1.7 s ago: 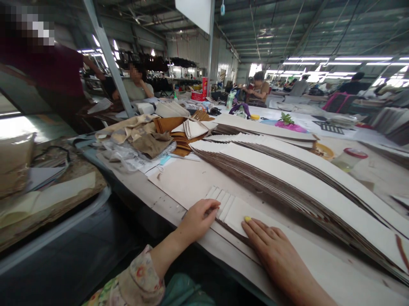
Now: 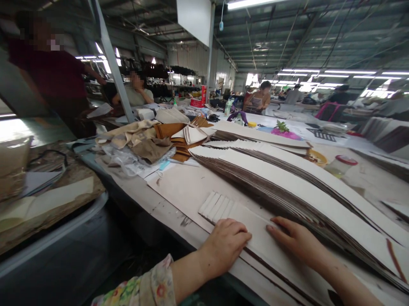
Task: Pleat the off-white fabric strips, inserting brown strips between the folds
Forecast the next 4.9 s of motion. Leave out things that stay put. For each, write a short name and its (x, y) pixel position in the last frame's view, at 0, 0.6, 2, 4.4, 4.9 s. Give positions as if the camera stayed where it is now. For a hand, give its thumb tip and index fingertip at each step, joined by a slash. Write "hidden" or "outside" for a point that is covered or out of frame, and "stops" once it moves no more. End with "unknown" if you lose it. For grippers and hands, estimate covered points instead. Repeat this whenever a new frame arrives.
stack of off-white fabric strips: (268, 246) (268, 246) (267, 244) (270, 233) (297, 194)
left hand: (246, 244)/(253, 240) (246, 244)/(253, 240) (245, 245)/(253, 238) (251, 233)/(253, 230) (260, 189)/(271, 186)
right hand: (268, 228)/(266, 227) (267, 228)/(265, 223) (258, 223)/(258, 224) unknown

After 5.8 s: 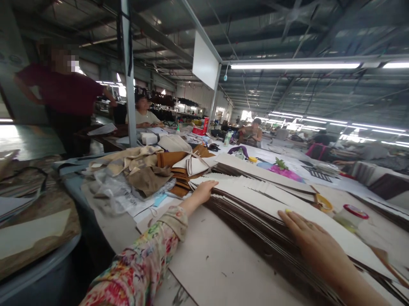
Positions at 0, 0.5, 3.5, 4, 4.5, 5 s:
stack of off-white fabric strips: (268, 201) (260, 204) (276, 210) stops
stack of off-white fabric strips: hidden hidden (247, 237) (227, 251) outside outside
right hand: (308, 232)/(281, 214) (289, 232)/(282, 216) outside outside outside unknown

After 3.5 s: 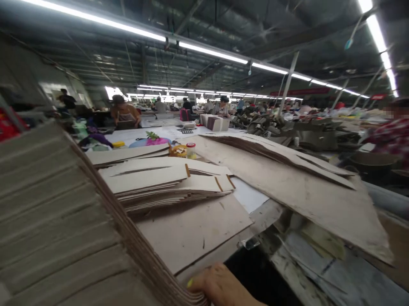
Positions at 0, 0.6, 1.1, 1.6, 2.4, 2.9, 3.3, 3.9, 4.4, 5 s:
stack of off-white fabric strips: (77, 242) (60, 279) (166, 277) (178, 278) (183, 281) (185, 283) (185, 282) (186, 283) (184, 284) (187, 287)
right hand: outside/(188, 298) outside/(198, 284) outside unknown

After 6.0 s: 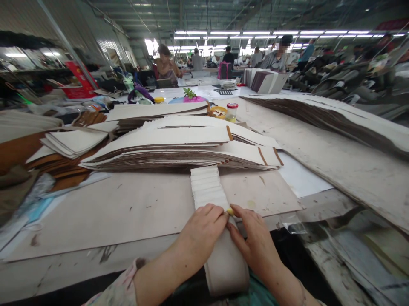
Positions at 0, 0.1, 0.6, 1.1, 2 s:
stack of off-white fabric strips: (221, 241) (221, 240) (218, 242) (215, 244) (211, 243)
left hand: (222, 226)/(228, 221) (220, 224)/(225, 222) (213, 224)/(216, 221) (208, 230)/(207, 221) (189, 239)/(199, 223)
right hand: (232, 225)/(230, 209) (232, 225)/(226, 212) (230, 226)/(219, 215) (217, 225)/(210, 219) (210, 238)/(201, 224)

